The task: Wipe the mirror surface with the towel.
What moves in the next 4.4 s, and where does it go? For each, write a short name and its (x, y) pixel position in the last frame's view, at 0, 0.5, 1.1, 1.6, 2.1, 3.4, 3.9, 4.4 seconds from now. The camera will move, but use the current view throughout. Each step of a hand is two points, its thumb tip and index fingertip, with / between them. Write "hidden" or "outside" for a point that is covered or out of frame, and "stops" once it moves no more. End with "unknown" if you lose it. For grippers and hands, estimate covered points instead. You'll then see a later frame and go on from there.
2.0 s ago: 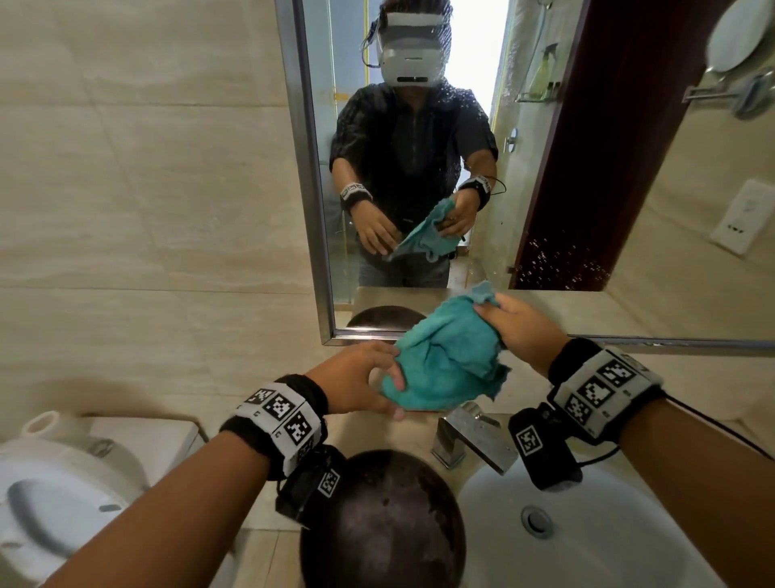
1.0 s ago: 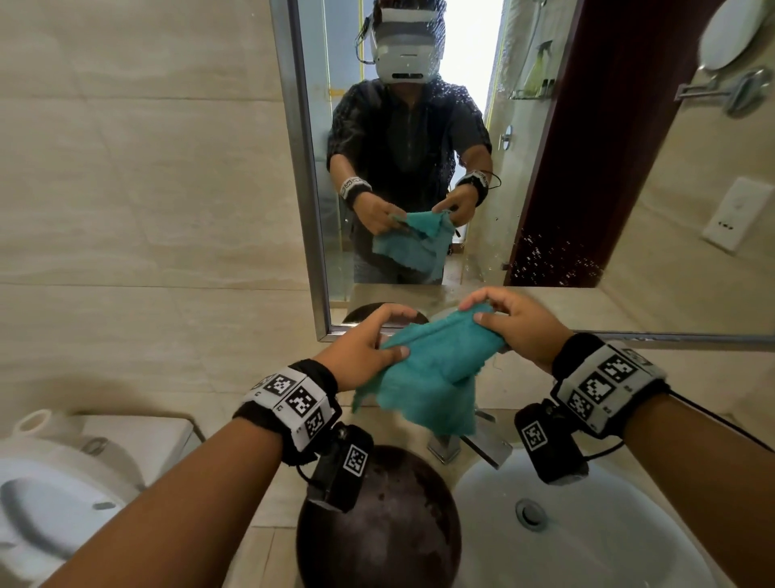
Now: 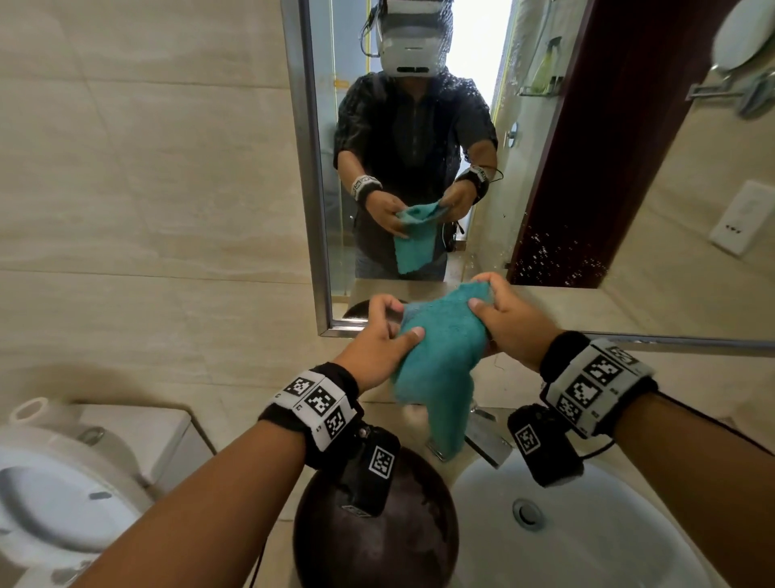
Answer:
teal towel: (441, 354) (445, 356) (453, 361) (440, 353) (442, 314) (433, 246) (431, 234) (427, 256)
left hand: (418, 325)/(404, 309) (423, 353)/(427, 314) (448, 377)/(444, 320) (431, 367)/(432, 340) (426, 324)/(428, 298) (401, 302)/(398, 238) stops
right hand: (467, 297)/(463, 286) (444, 333)/(437, 311) (459, 335)/(451, 333) (439, 344)/(429, 328) (447, 318)/(454, 304) (419, 272)/(419, 248) (417, 262)/(419, 234) (415, 274)/(420, 254)

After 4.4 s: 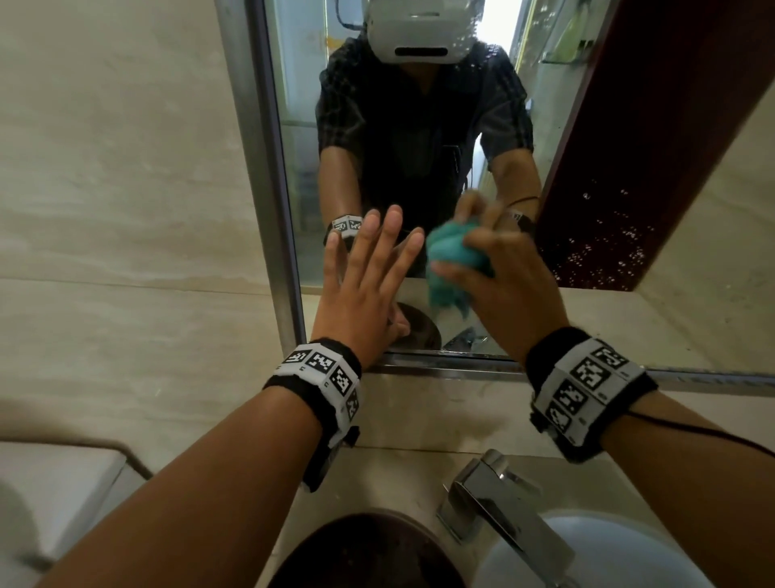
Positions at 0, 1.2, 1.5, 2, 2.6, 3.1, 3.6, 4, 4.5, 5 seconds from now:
teal towel: (453, 259) (432, 353) (451, 314) (447, 264) (432, 289) (412, 312) (440, 336) (500, 225) (499, 254) (491, 302)
left hand: (405, 322)/(408, 229) (397, 336)/(406, 240) (394, 333)/(405, 241) (395, 328)/(404, 242) (396, 328)/(403, 241) (382, 325)/(381, 231) (381, 326)/(382, 231) (447, 305)/(445, 192) (436, 312)/(440, 192) (438, 309)/(443, 195)
right hand: (433, 287)/(442, 255) (423, 392)/(424, 363) (449, 348)/(444, 314) (443, 299)/(438, 258) (435, 331)/(424, 283) (429, 354)/(409, 314) (453, 373)/(434, 329) (495, 250)/(497, 204) (490, 275)/(492, 244) (479, 298)/(490, 264)

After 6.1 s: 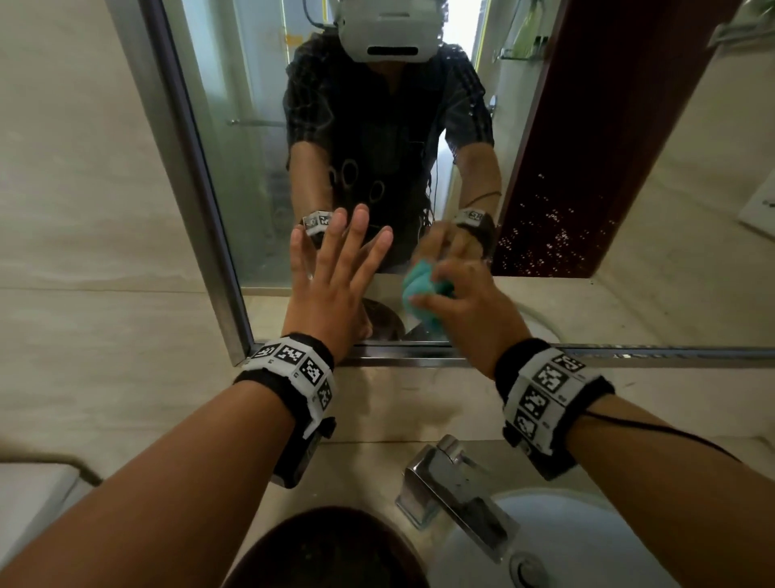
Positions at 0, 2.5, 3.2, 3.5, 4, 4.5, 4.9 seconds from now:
teal towel: (425, 291) (470, 231) (444, 345) (443, 345) (441, 346) (462, 313) (465, 277)
left hand: (374, 324)/(376, 227) (394, 320)/(402, 236) (393, 318)/(403, 239) (394, 322)/(400, 240) (396, 323)/(398, 242) (392, 328)/(399, 243) (389, 325)/(400, 244)
right hand: (425, 322)/(419, 290) (436, 274)/(451, 239) (450, 385)/(436, 351) (446, 392)/(437, 355) (456, 387)/(443, 357) (452, 354)/(449, 315) (459, 309)/(438, 264)

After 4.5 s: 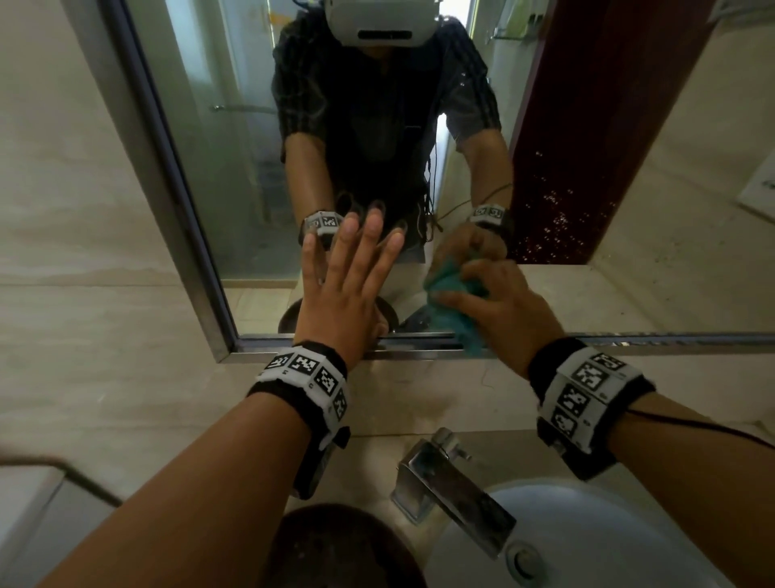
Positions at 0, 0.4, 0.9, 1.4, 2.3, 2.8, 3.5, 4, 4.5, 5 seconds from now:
teal towel: (455, 303) (459, 265) (439, 238) (424, 320) (451, 306) (468, 303) (465, 242) (450, 268) (441, 280) (443, 297)
left hand: (383, 319)/(388, 230) (380, 316)/(388, 230) (384, 320)/(387, 233) (382, 316)/(387, 234) (397, 328)/(392, 229) (422, 301)/(422, 203) (416, 314)/(421, 213) (420, 306)/(422, 214) (420, 305)/(421, 217) (419, 311)/(420, 217)
right hand: (446, 346)/(442, 305) (452, 299)/(429, 252) (439, 264)/(426, 224) (443, 356)/(412, 329) (461, 348)/(440, 309) (478, 343)/(459, 310) (463, 272)/(455, 232) (448, 299)/(447, 258) (444, 309)/(436, 276) (451, 335)/(441, 297)

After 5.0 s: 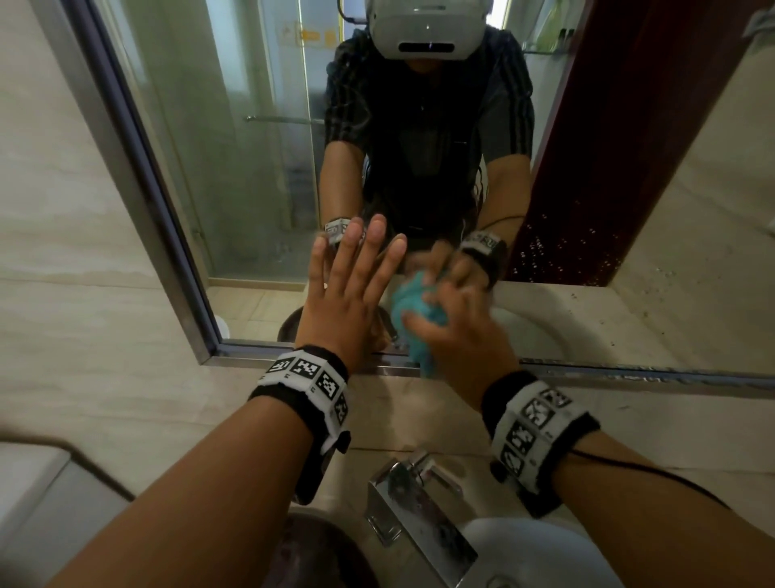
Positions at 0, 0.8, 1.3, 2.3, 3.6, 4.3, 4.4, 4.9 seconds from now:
teal towel: (418, 315) (480, 253) (490, 259) (460, 320) (485, 358) (492, 368) (465, 365) (465, 368)
left hand: (396, 328)/(391, 235) (390, 323)/(387, 233) (443, 324)/(448, 213) (442, 323)/(444, 213) (426, 362)/(430, 276) (435, 366)/(431, 275) (439, 372)/(430, 276) (432, 376)/(426, 276)
right hand: (425, 354)/(414, 316) (478, 279)/(474, 239) (483, 288)/(480, 252) (466, 355)/(453, 321) (477, 390)/(479, 348) (497, 398)/(485, 364) (470, 399)/(458, 364) (467, 403)/(459, 368)

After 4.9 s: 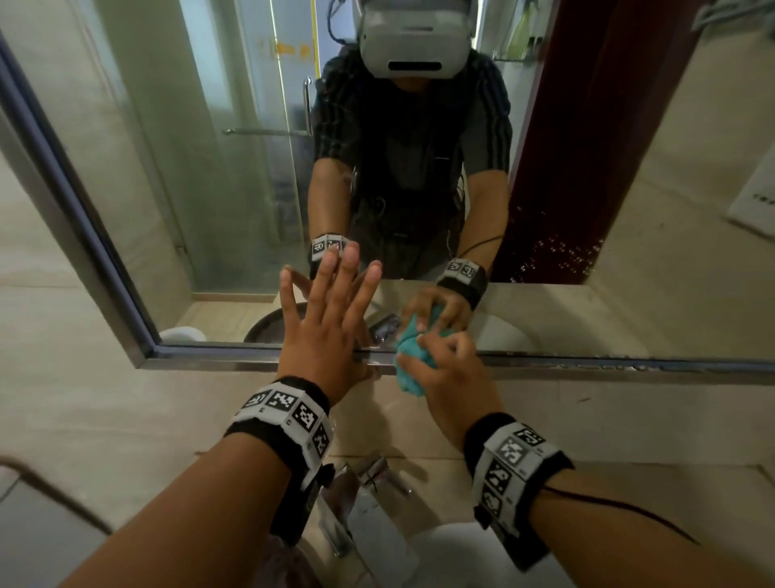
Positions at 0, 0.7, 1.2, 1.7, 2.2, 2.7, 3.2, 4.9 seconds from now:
teal towel: (415, 361) (455, 346) (450, 321) (473, 253) (466, 269) (463, 328) (478, 324) (517, 251)
left hand: (380, 371)/(363, 265) (383, 315)/(390, 235) (392, 335)/(388, 235) (388, 335)/(390, 235) (393, 339)/(390, 236) (396, 345)/(385, 237) (399, 346)/(389, 238) (435, 327)/(450, 224)
right hand: (419, 398)/(407, 362) (476, 389)/(454, 353) (462, 347)/(449, 313) (472, 283)/(464, 243) (471, 302)/(467, 262) (475, 374)/(453, 341) (491, 368)/(473, 331) (524, 287)/(506, 253)

